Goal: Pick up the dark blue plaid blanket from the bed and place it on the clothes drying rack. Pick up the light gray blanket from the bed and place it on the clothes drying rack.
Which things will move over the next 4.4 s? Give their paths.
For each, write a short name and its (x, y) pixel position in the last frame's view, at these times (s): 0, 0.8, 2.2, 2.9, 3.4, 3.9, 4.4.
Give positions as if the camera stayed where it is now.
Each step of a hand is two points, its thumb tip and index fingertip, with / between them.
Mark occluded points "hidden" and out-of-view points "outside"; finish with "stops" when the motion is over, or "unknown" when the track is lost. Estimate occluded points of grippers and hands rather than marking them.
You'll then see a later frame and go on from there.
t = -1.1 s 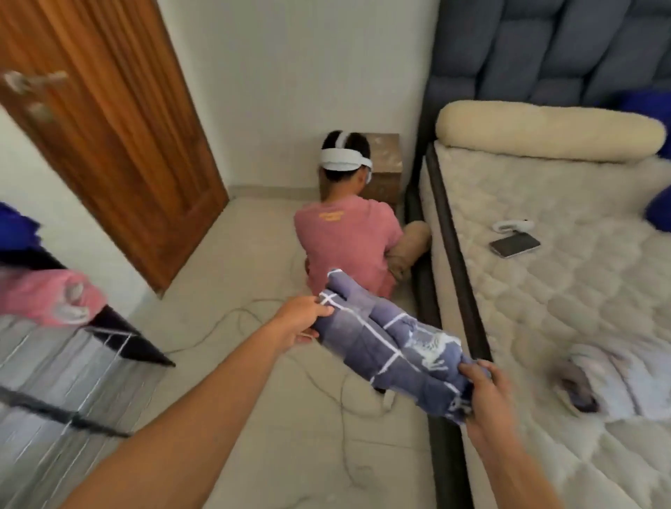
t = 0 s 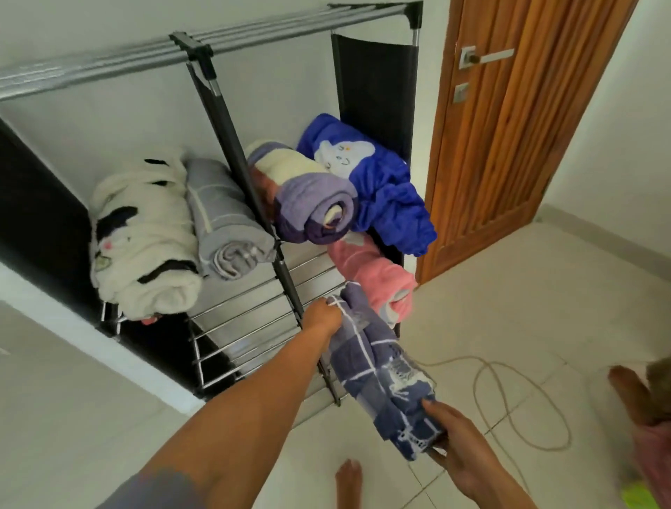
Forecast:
dark blue plaid rolled blanket: (380, 367) (333, 295) hidden hidden hidden hidden (327, 290)
left hand: (336, 307)/(335, 310) (331, 277)/(324, 272) unknown
right hand: (419, 402)/(415, 407) (329, 306)/(337, 294) unknown

